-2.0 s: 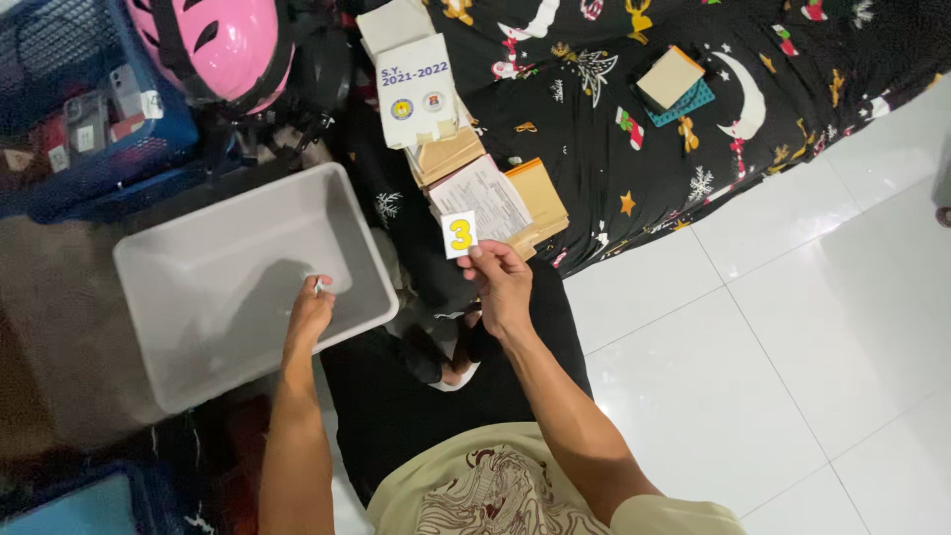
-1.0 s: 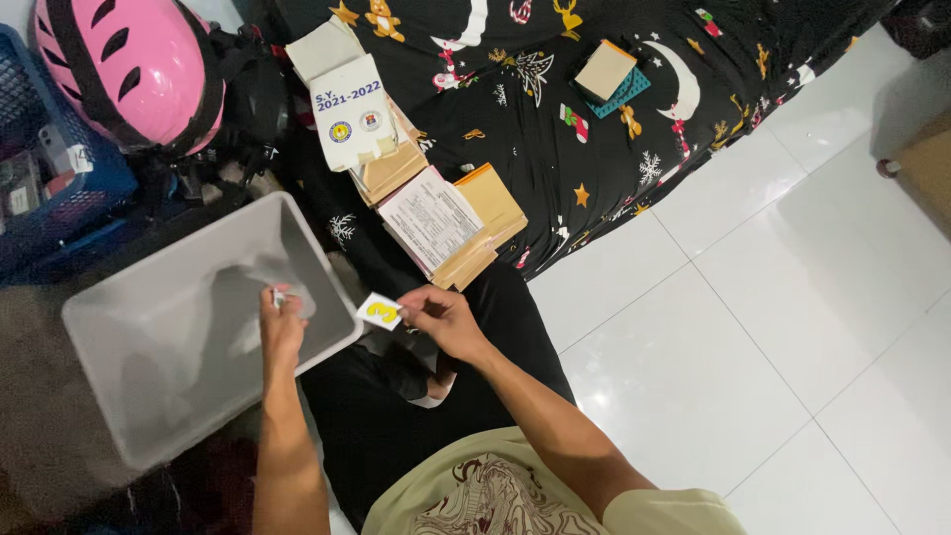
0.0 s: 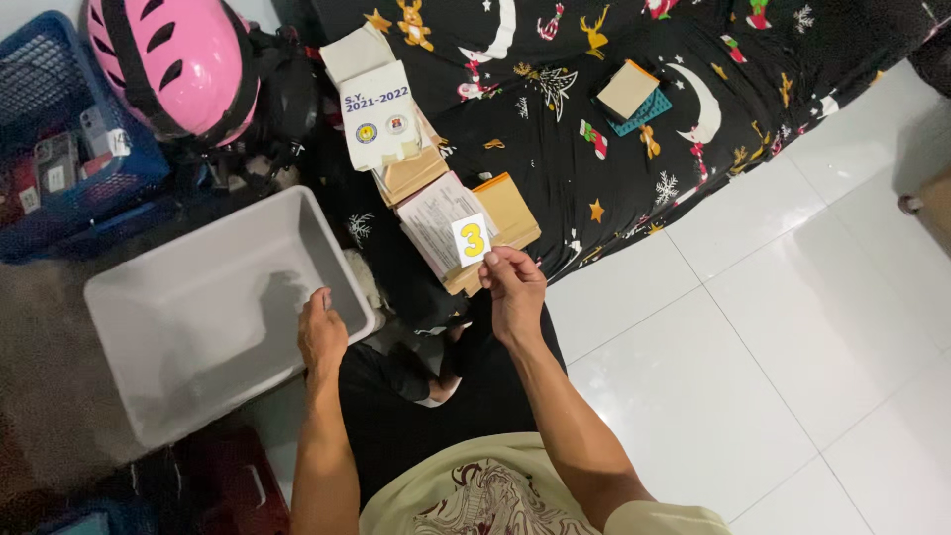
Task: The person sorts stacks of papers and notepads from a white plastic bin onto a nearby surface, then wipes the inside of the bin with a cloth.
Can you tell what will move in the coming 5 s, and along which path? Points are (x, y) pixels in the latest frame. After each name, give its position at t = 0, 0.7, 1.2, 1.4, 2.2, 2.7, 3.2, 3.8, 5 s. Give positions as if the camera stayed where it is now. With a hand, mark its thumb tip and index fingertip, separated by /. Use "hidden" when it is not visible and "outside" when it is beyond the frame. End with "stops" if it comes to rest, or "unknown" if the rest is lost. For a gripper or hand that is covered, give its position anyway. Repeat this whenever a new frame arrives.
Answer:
card with yellow number 3: (471, 239) (477, 238) (468, 236) (468, 234) (463, 233) (465, 232) (461, 233) (447, 241) hidden
stack of small white cards: (325, 299) (327, 297) (326, 297) (326, 297) (326, 296) (326, 298) (326, 298) (323, 294) (354, 305)
left hand: (328, 310)/(326, 290) (327, 308)/(325, 287) (328, 309)/(325, 288) (330, 308)/(326, 286) (328, 308)/(326, 287) (328, 309)/(325, 288) (328, 308)/(325, 288) (326, 308)/(321, 286) (333, 290)/(341, 270)
right hand: (493, 256)/(493, 252) (497, 258)/(506, 250) (488, 253)/(486, 246) (489, 252)/(488, 247) (485, 250)/(483, 247) (486, 250)/(485, 246) (484, 251)/(482, 246) (471, 261)/(473, 254) (373, 315)/(374, 297)

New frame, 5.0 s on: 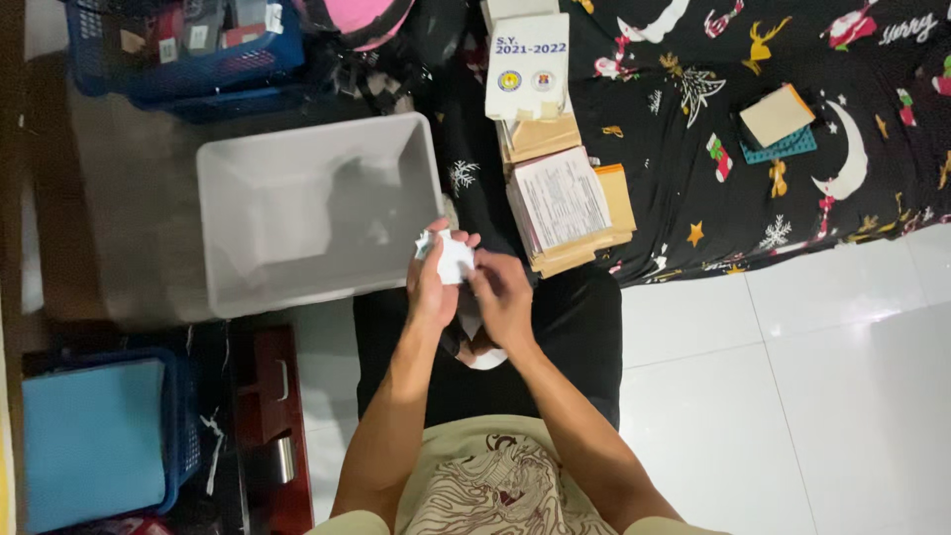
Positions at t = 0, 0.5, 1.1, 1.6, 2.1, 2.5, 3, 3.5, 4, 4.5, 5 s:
stack of small white cards: (452, 257) (478, 250) (487, 257) (488, 259) (493, 262) (491, 273) (495, 267) (498, 263) (499, 263) (499, 266) (486, 262)
left hand: (437, 236)/(447, 220) (479, 243)/(447, 218) (484, 232)/(486, 233) (480, 239)/(484, 239) (497, 279)/(478, 234) (492, 296)/(486, 239) (493, 291)/(477, 243) (501, 294)/(487, 239) (502, 290)/(490, 236) (500, 301)/(487, 244) (494, 280)/(477, 239)
right hand: (469, 273)/(475, 257) (485, 266)/(492, 246) (493, 268)/(497, 255) (495, 264)/(501, 258) (508, 250)/(514, 253) (495, 258)/(501, 251) (500, 258)/(510, 243) (498, 255)/(503, 237) (498, 254)/(503, 238) (502, 249)/(507, 239) (513, 253)/(500, 237)

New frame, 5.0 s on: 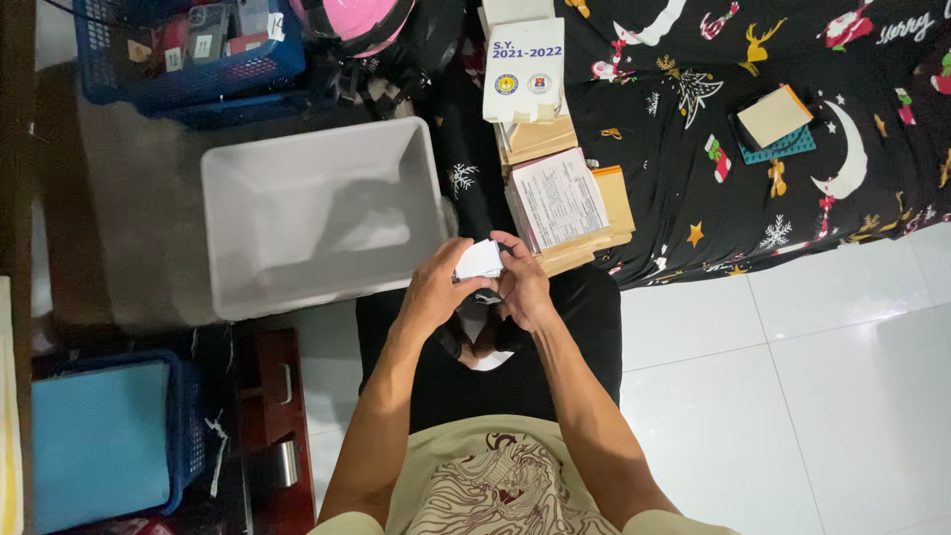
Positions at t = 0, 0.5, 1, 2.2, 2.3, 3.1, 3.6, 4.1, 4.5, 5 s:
stack of small white cards: (478, 262) (489, 264) (495, 265) (495, 268) (495, 268) (476, 272) (446, 275) (382, 290) (303, 319) outside
left hand: (486, 280)/(469, 239) (489, 284)/(480, 242) (493, 285)/(484, 257) (502, 288)/(486, 266) (500, 287)/(484, 268) (481, 290)/(466, 275) (450, 295)/(437, 276) (396, 315)/(374, 302) (320, 345)/(290, 336) outside
right hand: (505, 252)/(491, 237) (513, 255)/(476, 255) (517, 254)/(481, 254) (516, 254)/(485, 257) (516, 253)/(486, 256) (484, 265)/(488, 258) (457, 266)/(461, 257) (397, 273)/(399, 268) (323, 300)/(321, 291) (118, 453)/(71, 384)

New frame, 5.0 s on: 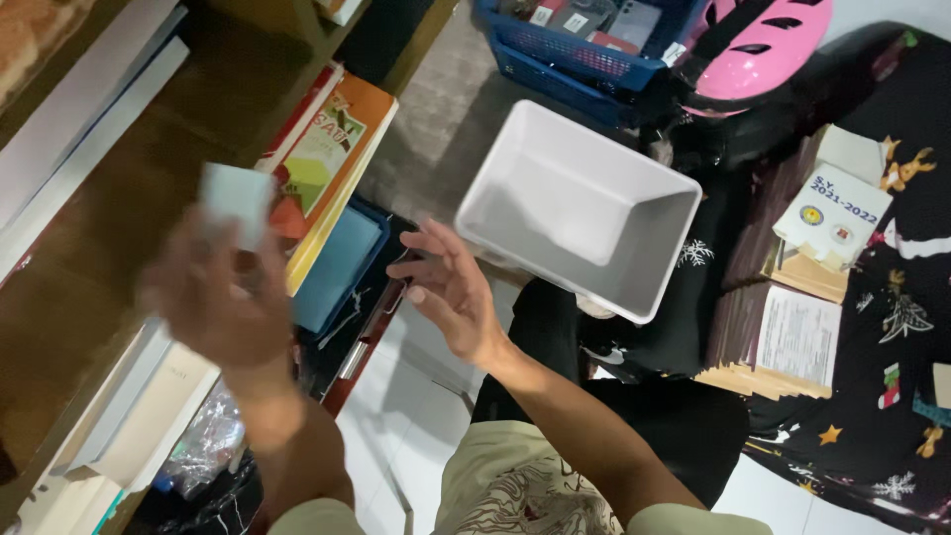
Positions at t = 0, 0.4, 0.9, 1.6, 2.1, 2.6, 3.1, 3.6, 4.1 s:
stack of small white cards: (236, 202) (127, 203) hidden hidden hidden hidden hidden hidden hidden
left hand: (257, 239)/(239, 232) (170, 252)/(120, 233) (624, 332)/(590, 352) (674, 322)/(673, 302) (728, 319)/(733, 276) (643, 316)/(674, 299) (637, 325)/(653, 304) (631, 286)/(609, 268) (589, 340)/(589, 338)
right hand: (415, 295)/(429, 225) (436, 296)/(446, 241) (700, 466)/(709, 448) (546, 399)/(554, 379) (703, 341)/(751, 313) (667, 349)/(686, 329) (660, 350)/(675, 332) (634, 345)/(651, 327) (634, 322)/(636, 312)

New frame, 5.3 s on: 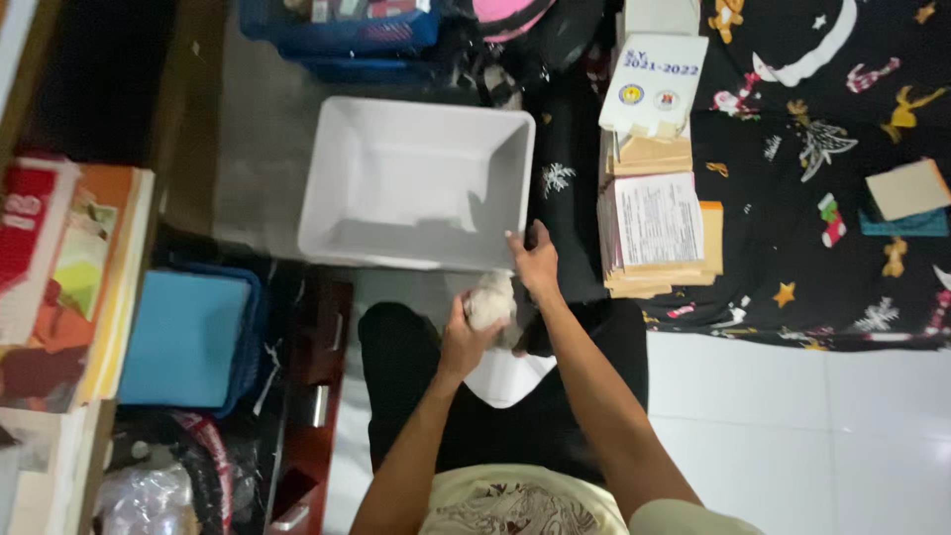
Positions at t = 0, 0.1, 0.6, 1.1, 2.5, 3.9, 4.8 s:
white plastic bin: (418, 184) (420, 190) (412, 221) (430, 241) (450, 234) (429, 243) (457, 192)
off-white cloth: (490, 305) (487, 311) (452, 313) (500, 226) (409, 251) (460, 255) (509, 381)
left hand: (505, 322)/(475, 291) (501, 330)/(470, 298) (468, 335)/(437, 298) (493, 233)/(515, 195) (436, 258)/(412, 224) (459, 242)/(456, 218) (512, 367)/(531, 357)
right hand: (509, 234)/(538, 220) (505, 231)/(524, 216) (531, 248)/(531, 242) (579, 273)/(585, 258) (602, 278)/(606, 273) (584, 268)/(592, 258) (586, 248)/(596, 234)

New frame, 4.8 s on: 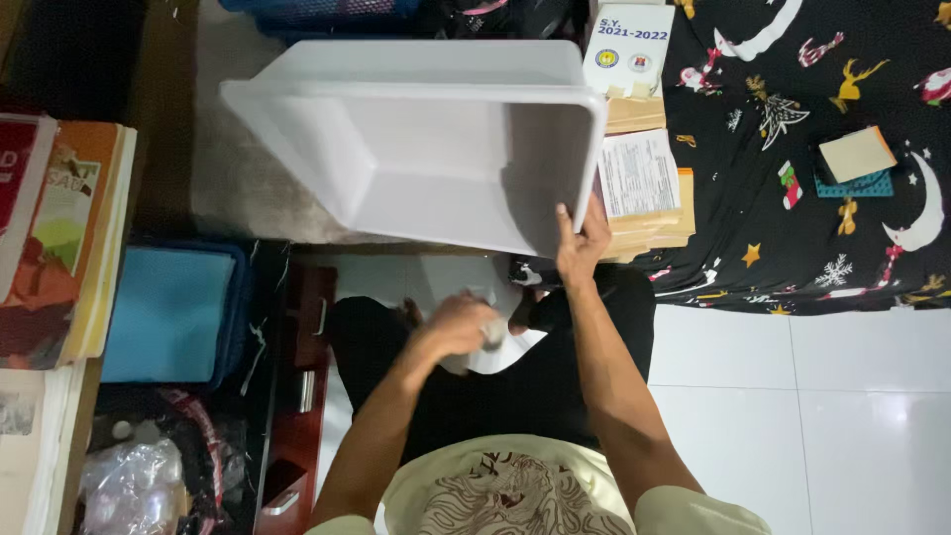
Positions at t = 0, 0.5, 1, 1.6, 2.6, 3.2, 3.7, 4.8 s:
white plastic bin: (435, 146) (402, 192) (417, 182) (443, 132) (443, 173) (465, 151) (454, 164) (460, 159)
off-white cloth: (487, 327) (480, 222) (515, 232) (450, 254) (500, 239) (456, 261) (412, 229) (441, 255)
left hand: (492, 326)/(510, 316) (484, 243)/(479, 214) (541, 280)/(538, 240) (466, 276)/(460, 252) (506, 266)/(504, 245) (475, 282)/(479, 265) (436, 239)/(444, 223) (471, 289)/(475, 262)
right hand: (561, 207)/(571, 193) (546, 227)/(553, 210) (573, 216)/(578, 205) (602, 212)/(666, 171) (543, 235)/(541, 225) (555, 218)/(554, 210) (539, 223)/(536, 215) (562, 196)/(563, 184)

